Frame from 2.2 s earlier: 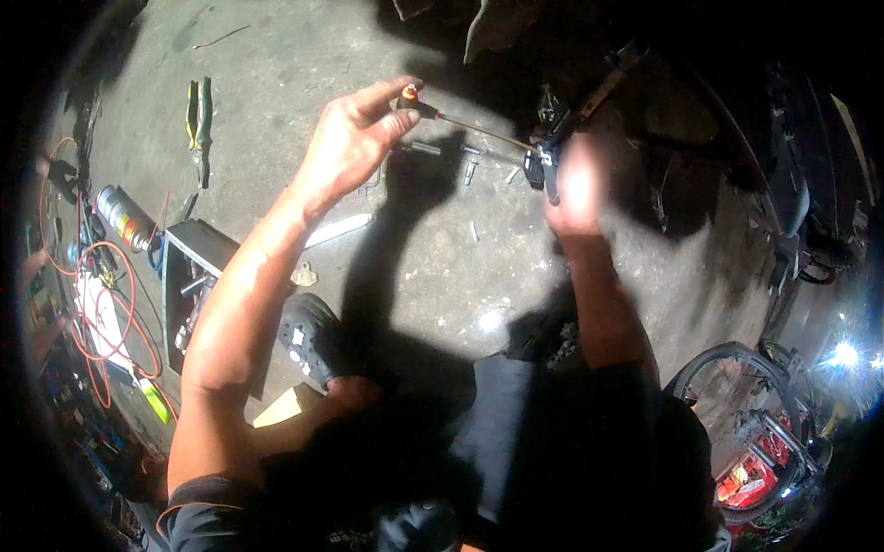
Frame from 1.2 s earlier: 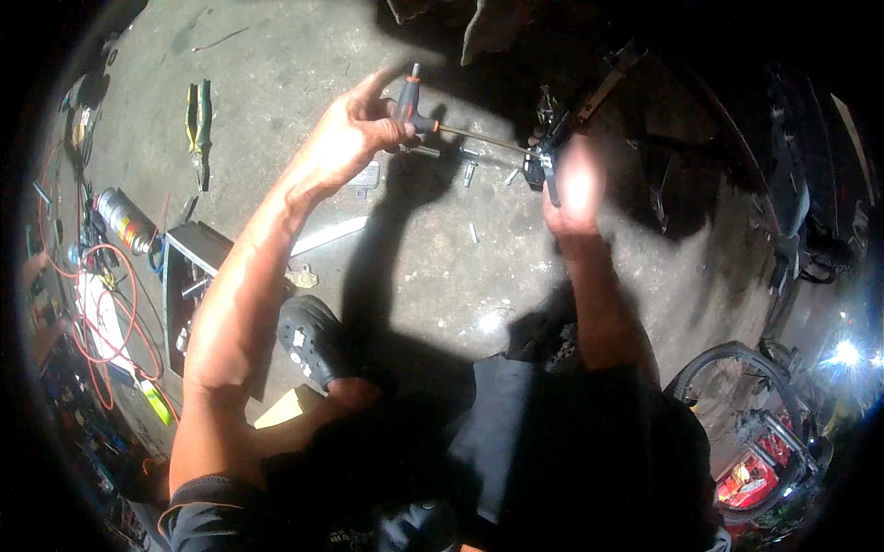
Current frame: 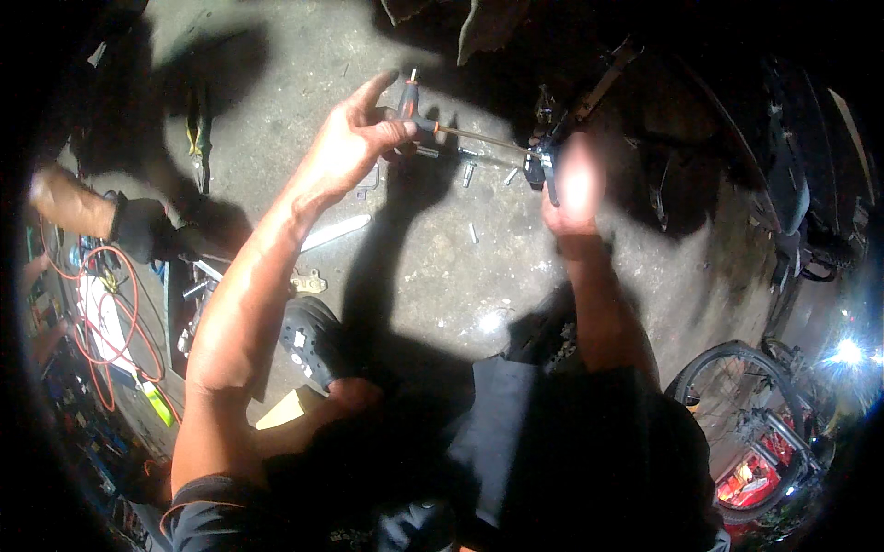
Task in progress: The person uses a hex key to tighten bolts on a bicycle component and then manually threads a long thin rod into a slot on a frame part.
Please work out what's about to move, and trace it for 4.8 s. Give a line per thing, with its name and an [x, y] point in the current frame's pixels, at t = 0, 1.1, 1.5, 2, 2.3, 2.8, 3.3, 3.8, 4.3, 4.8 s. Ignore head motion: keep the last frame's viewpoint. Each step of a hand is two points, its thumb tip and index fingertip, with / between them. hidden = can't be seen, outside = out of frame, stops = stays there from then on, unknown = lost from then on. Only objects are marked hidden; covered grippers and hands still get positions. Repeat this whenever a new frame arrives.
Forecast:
T-handle hex key with black and orange grip: [431, 126] [435, 126] [447, 145] [457, 134] [439, 116] [408, 124] [328, 140] [316, 137] stops
small silver bolt: [470, 150] [470, 150] [470, 150] [470, 150] [470, 150] [470, 150] [470, 150] [470, 150] [470, 150] [494, 129]
left hand: [415, 121]/[410, 98] [400, 154]/[409, 98] [447, 124]/[434, 141] [454, 118]/[439, 124] [437, 96]/[423, 108] [400, 109]/[394, 118] [308, 131]/[313, 137] [458, 172]/[449, 156] [460, 192]/[462, 176] [460, 165]/[465, 148]
right hand: [583, 137]/[559, 124] [584, 137]/[558, 126] [580, 117]/[545, 125] [583, 123]/[550, 136] [587, 120]/[541, 132] [554, 124]/[528, 138] [558, 108]/[540, 117] [552, 117]/[540, 123] [556, 121]/[552, 127] [557, 119]/[537, 130]

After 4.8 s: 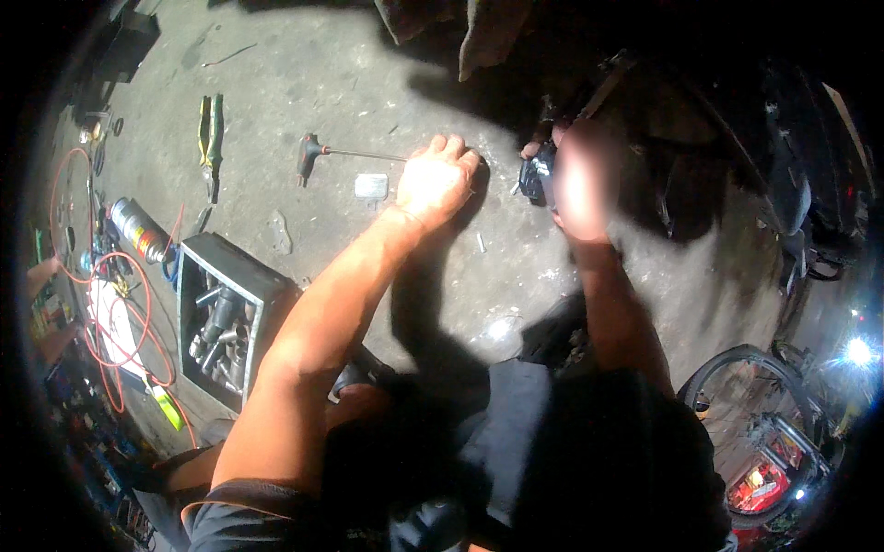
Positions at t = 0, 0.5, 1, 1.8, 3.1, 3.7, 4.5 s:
small silver bolt: [498, 141] [524, 119] hidden hidden hidden hidden hidden
left hand: [468, 176]/[473, 159] [507, 125]/[511, 112] [548, 111]/[555, 94] [541, 106]/[542, 92] [553, 104]/[557, 96] [545, 92]/[543, 87] [552, 93]/[559, 92]
right hand: [561, 128]/[541, 140] [584, 137]/[548, 130] [589, 138]/[555, 118] [576, 138]/[545, 119] stops

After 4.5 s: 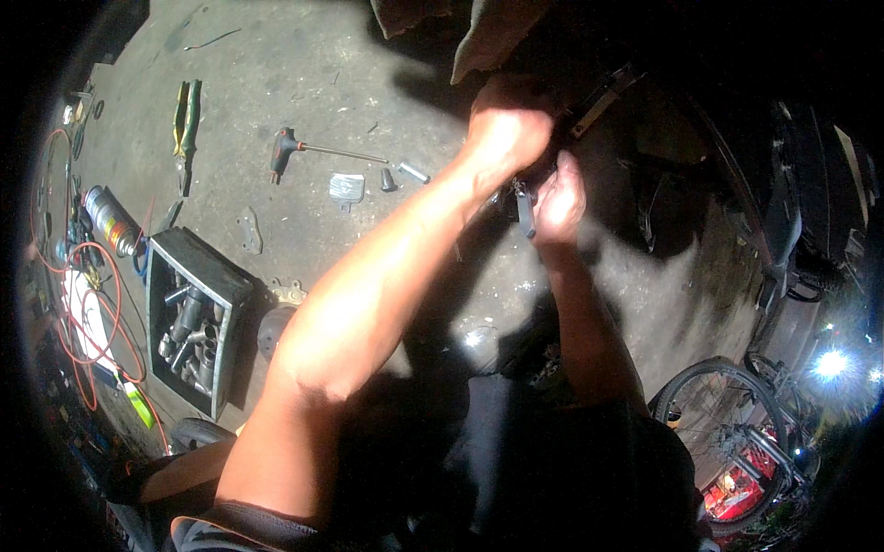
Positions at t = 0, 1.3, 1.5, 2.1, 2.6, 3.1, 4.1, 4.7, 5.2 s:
black metal bracket assembly with foot peg: [536, 172] [532, 178] [532, 174] [532, 181] [533, 176] [536, 169] [571, 125] stops
left hand: [544, 102]/[552, 101] [570, 99]/[564, 77] [563, 105]/[567, 95] [556, 102]/[566, 90] [558, 126]/[555, 102] [563, 112]/[563, 94] [559, 145]/[548, 149] [550, 135]/[552, 124] [558, 144]/[555, 140]
right hand: [565, 151]/[540, 128] [550, 166]/[548, 130] [550, 160]/[551, 137] [568, 152]/[549, 124] [542, 154]/[545, 130] [577, 150]/[545, 130] [535, 163]/[542, 155] [574, 152]/[574, 125] [574, 147]/[579, 121]

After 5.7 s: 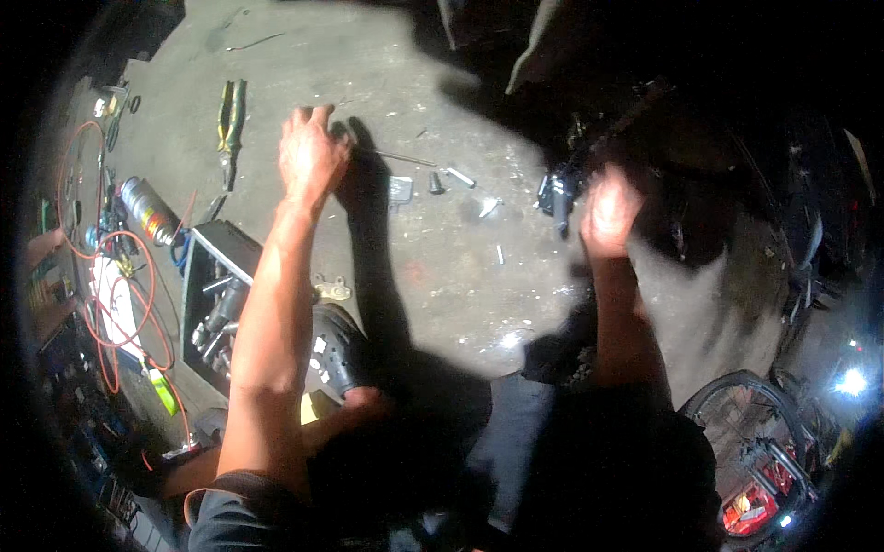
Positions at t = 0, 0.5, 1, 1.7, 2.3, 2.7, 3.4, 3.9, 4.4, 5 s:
T-handle hex key with black and orange grip: [356, 149] [350, 142] [472, 99] [487, 87] [477, 71] [475, 76] [469, 67] [460, 59] [451, 59] [466, 63]
left hand: [338, 133]/[327, 106] [328, 145]/[323, 140] [463, 92]/[455, 102] [479, 79]/[474, 87] [475, 66]/[469, 77] [468, 72]/[461, 63] [450, 49]/[458, 53] [463, 71]/[456, 65] [447, 62]/[446, 57] [444, 39]/[458, 50]

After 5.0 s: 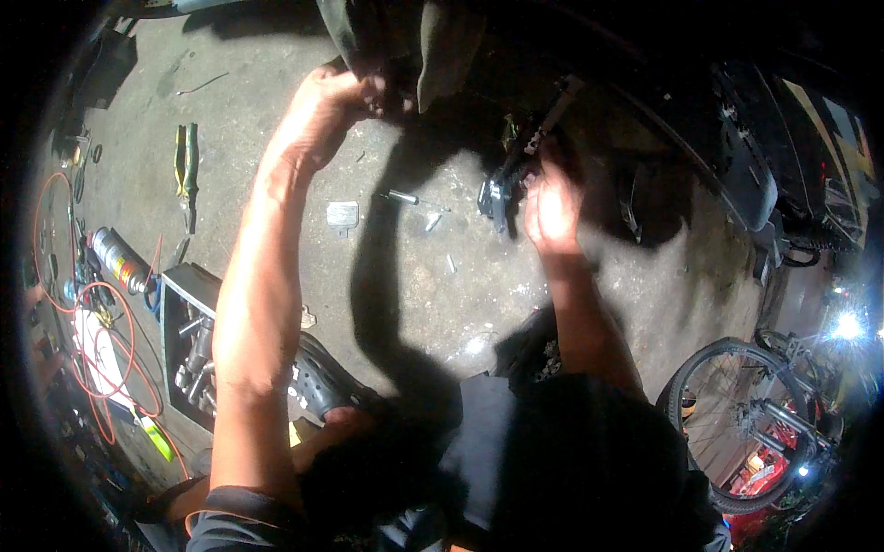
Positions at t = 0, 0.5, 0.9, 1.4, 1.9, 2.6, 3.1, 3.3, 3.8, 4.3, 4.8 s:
T-handle hex key with black and orange grip: [389, 87] [390, 91] [388, 84] [391, 91] [393, 84] [396, 89] [403, 94] [403, 93] [405, 94] [400, 98] [444, 84]
left hand: [370, 66]/[386, 73] [381, 84]/[396, 87] [395, 93]/[386, 72] [378, 67]/[389, 72] [383, 102]/[374, 81] [388, 80]/[398, 83] [399, 87]/[419, 81] [416, 68]/[430, 75] [420, 59]/[430, 66] [382, 69]/[414, 78] [533, 183]/[529, 175]
right hand: [551, 142]/[548, 126] [554, 143]/[552, 127] [553, 144]/[552, 127] [553, 143]/[559, 126] [554, 144]/[559, 122] [556, 144]/[563, 125] [559, 125]/[549, 108] [564, 117]/[542, 106] [518, 126]/[528, 103] [548, 163]/[540, 135] [550, 161]/[548, 128]

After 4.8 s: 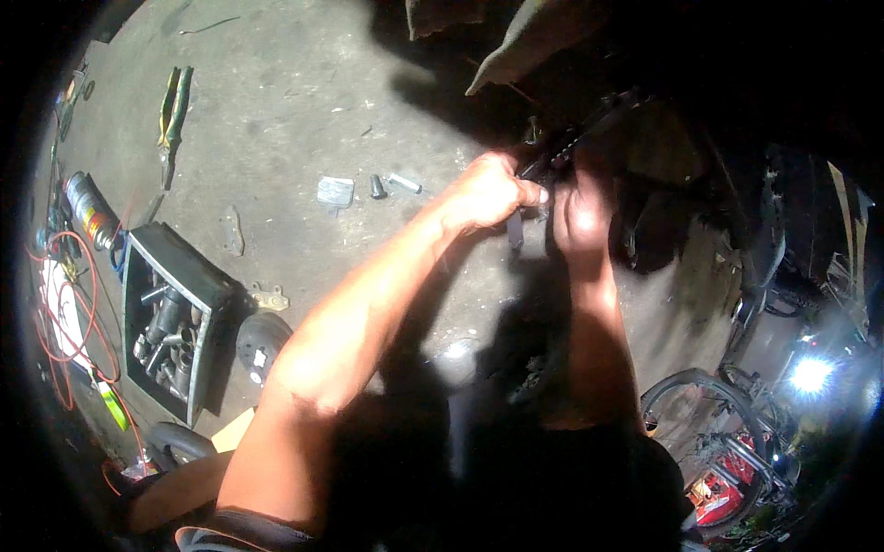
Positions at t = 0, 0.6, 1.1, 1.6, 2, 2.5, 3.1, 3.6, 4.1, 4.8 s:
T-handle hex key with black and orange grip: [479, 65] [479, 65] [439, 77] [442, 79] [439, 82] [430, 72] [434, 68] [444, 77] stops
left hand: [547, 193]/[542, 182] [546, 189]/[536, 173] [413, 43]/[440, 46] [431, 76]/[440, 77] [414, 94]/[429, 56] [406, 82]/[404, 57] [406, 81]/[414, 57] [439, 71]/[433, 66] [413, 39]/[434, 67] [419, 47]/[432, 70]
right hand: [569, 174]/[575, 139] [606, 134]/[594, 113] [619, 118]/[580, 79] [610, 110]/[593, 96] [606, 115]/[578, 110] [613, 108]/[576, 120] stops

